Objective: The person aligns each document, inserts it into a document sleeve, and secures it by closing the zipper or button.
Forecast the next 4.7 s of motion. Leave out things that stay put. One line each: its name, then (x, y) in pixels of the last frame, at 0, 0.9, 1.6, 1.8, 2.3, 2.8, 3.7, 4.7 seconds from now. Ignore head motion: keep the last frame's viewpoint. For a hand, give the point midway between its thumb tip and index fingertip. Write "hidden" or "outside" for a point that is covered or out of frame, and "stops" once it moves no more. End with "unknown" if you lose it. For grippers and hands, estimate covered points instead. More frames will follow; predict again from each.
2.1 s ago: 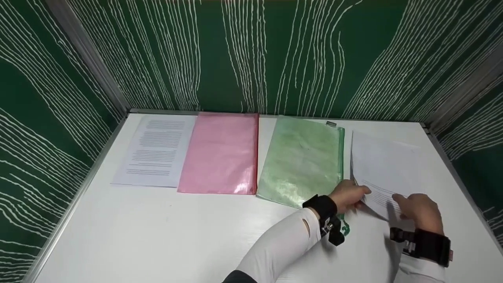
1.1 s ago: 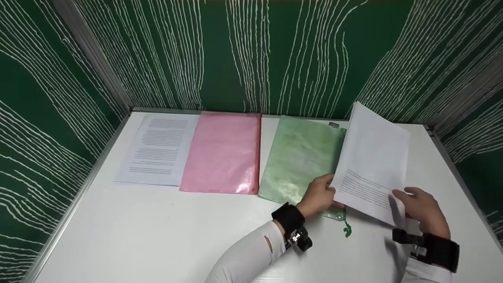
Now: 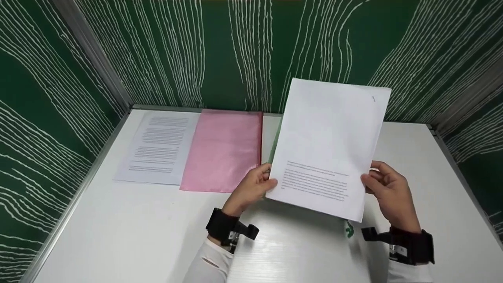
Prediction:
stapled white printed document: (328, 148) (300, 167) (306, 174) (307, 175) (317, 175) (353, 166) (389, 165) (389, 164)
left hand: (290, 175) (272, 163) (273, 164) (274, 165) (284, 167) (295, 175) (314, 202) (313, 197)
right hand: (370, 169) (347, 176) (350, 176) (350, 176) (361, 175) (397, 173) (429, 173) (430, 173)

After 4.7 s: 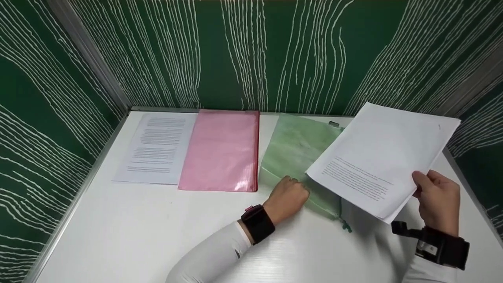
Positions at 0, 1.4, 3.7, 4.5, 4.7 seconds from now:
stapled white printed document: (384, 160) (368, 162) hidden (375, 194) (375, 193)
green translucent zipper sleeve: (302, 161) (267, 169) (270, 160) stops
left hand: (309, 193) (269, 200) (279, 187) (287, 196) (288, 196)
right hand: (424, 167) (411, 168) unknown

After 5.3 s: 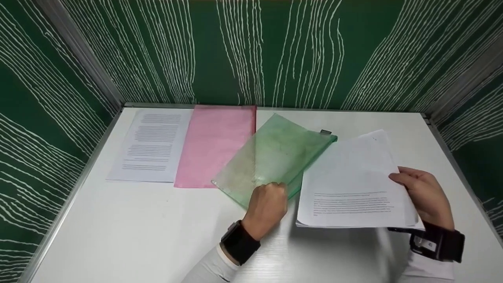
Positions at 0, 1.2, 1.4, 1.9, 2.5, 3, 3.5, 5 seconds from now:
stapled white printed document: hidden (342, 175) (342, 175) (337, 173) (330, 174) (323, 178) (322, 178) (306, 176)
green translucent zipper sleeve: (274, 163) (273, 162) (273, 162) (273, 162) (271, 165) (269, 167) (268, 168) (283, 172)
left hand: (289, 194) (296, 201) (297, 206) (300, 211) (303, 207) (305, 202) (308, 197) (317, 202)

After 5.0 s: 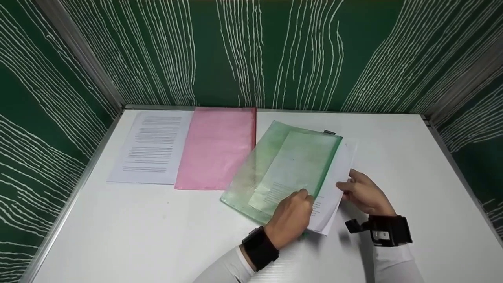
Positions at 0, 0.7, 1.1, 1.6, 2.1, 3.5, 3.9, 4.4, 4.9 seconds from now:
stapled white printed document: (307, 178) (302, 177) (300, 176) (297, 175) (295, 175) (290, 173) (289, 172) (290, 172) (290, 167)
green translucent zipper sleeve: (284, 174) (288, 175) (289, 174) (290, 175) (291, 175) (291, 175) (290, 174) (290, 173) (291, 167)
left hand: (317, 203) (318, 201) (320, 201) (322, 201) (324, 202) (326, 204) (325, 202) (326, 191) (322, 199)
right hand: (345, 176) (347, 187) (347, 188) (340, 187) (337, 185) (335, 187) (333, 193) (322, 193) (324, 185)

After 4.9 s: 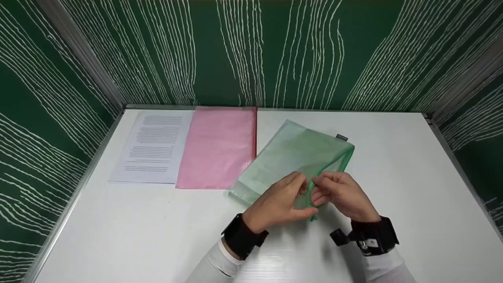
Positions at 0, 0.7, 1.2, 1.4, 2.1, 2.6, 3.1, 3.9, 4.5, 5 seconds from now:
left hand: (322, 199) (315, 196) (312, 188) (309, 187) (309, 185) (310, 186) (309, 189) (314, 185) stops
right hand: (325, 185) (323, 176) (321, 187) (320, 189) (321, 186) (313, 190) (315, 191) (317, 189) stops

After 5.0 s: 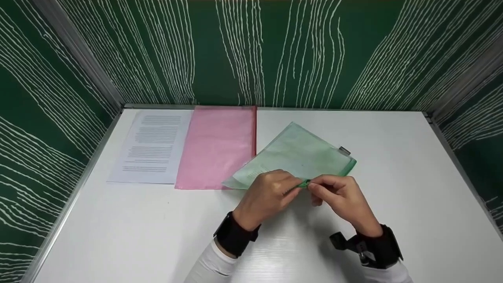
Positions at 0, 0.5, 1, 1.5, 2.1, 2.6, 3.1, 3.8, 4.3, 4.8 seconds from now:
right hand: (321, 187) (321, 185) (323, 182) (323, 184) (327, 180) (328, 178) (328, 177) (332, 176) (335, 174) (336, 174)

